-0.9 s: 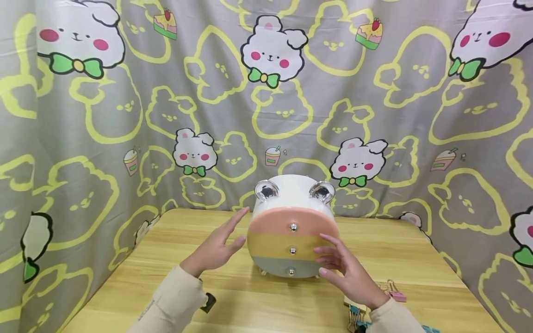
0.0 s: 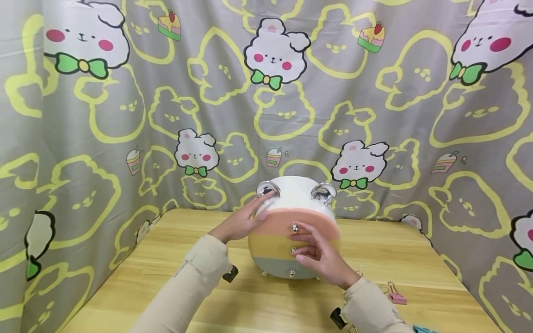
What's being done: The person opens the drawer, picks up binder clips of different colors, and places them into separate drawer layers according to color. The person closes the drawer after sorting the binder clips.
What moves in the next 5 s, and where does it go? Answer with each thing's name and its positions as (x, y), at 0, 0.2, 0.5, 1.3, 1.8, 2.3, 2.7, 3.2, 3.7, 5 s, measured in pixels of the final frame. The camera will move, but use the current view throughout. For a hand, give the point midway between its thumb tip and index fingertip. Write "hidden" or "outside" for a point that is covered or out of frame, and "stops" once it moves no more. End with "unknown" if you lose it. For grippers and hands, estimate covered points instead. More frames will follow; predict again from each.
peach-pink drawer with silver knob: (294, 224) (294, 224) (294, 224) (294, 225) (295, 226) (295, 229) (296, 231) (296, 233) (295, 237) (295, 243)
right hand: (296, 241) (294, 240) (293, 239) (292, 238) (291, 240) (293, 243) (294, 249) (294, 257) (293, 265) (295, 283)

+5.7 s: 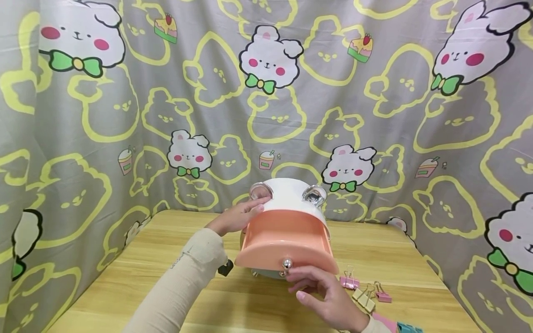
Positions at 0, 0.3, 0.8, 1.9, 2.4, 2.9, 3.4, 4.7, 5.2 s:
pink binder clip: (350, 282) (350, 282) hidden (343, 280) (345, 280) (345, 282) (344, 285) (343, 277) (344, 271)
right hand: (294, 286) (303, 292) (315, 291) (335, 280) (343, 282) (345, 286) (348, 292) (349, 285) (346, 278)

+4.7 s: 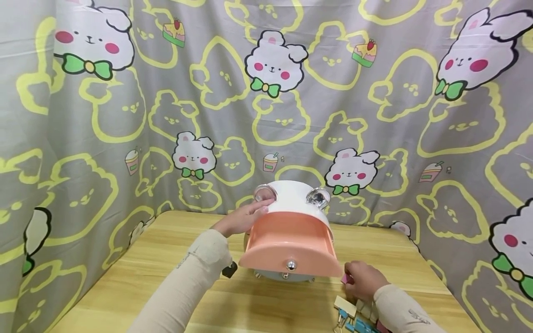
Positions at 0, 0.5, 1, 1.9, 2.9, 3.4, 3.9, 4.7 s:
pink binder clip: (346, 279) (347, 274) (347, 266) (348, 254) (349, 244) (348, 240) (346, 236) (342, 233)
right hand: (351, 288) (349, 281) (348, 273) (349, 260) (348, 249) (348, 245) (346, 241) (341, 237)

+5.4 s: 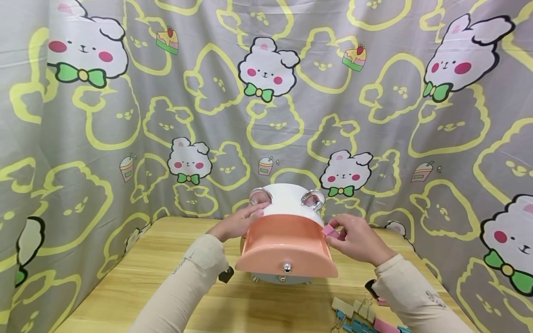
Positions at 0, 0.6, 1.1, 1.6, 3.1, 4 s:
pink binder clip: (331, 231) (325, 231) (321, 232) (318, 233) (311, 240) (310, 242)
right hand: (329, 237) (324, 236) (320, 237) (315, 239) (308, 246) (306, 242)

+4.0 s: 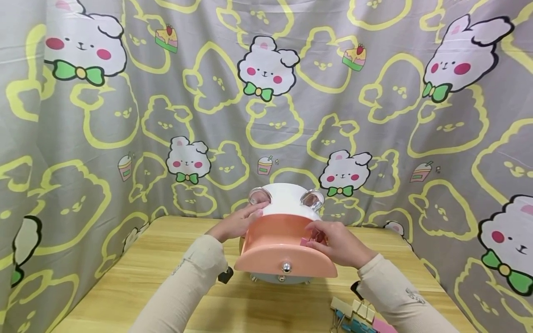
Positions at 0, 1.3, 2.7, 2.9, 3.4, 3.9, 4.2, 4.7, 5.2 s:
right hand: (305, 242) (324, 241) (348, 255) (351, 259) (354, 270) (360, 277) (363, 283) (369, 295) (377, 306)

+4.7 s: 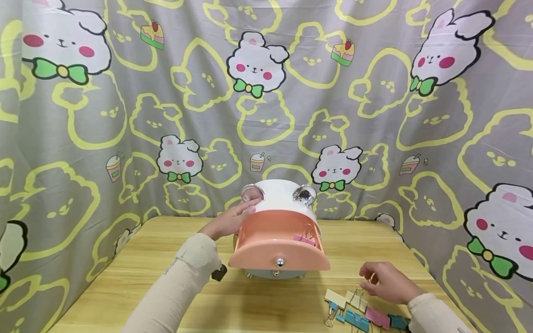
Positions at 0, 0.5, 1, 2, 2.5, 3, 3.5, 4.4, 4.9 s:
pink binder clip: (377, 318) (377, 318) (377, 318) (375, 316) (374, 314) (374, 314) (378, 313) (379, 312) (379, 305)
right hand: (362, 287) (370, 297) (375, 307) (379, 323) (377, 321) (380, 321) (383, 322) (382, 320) (379, 314)

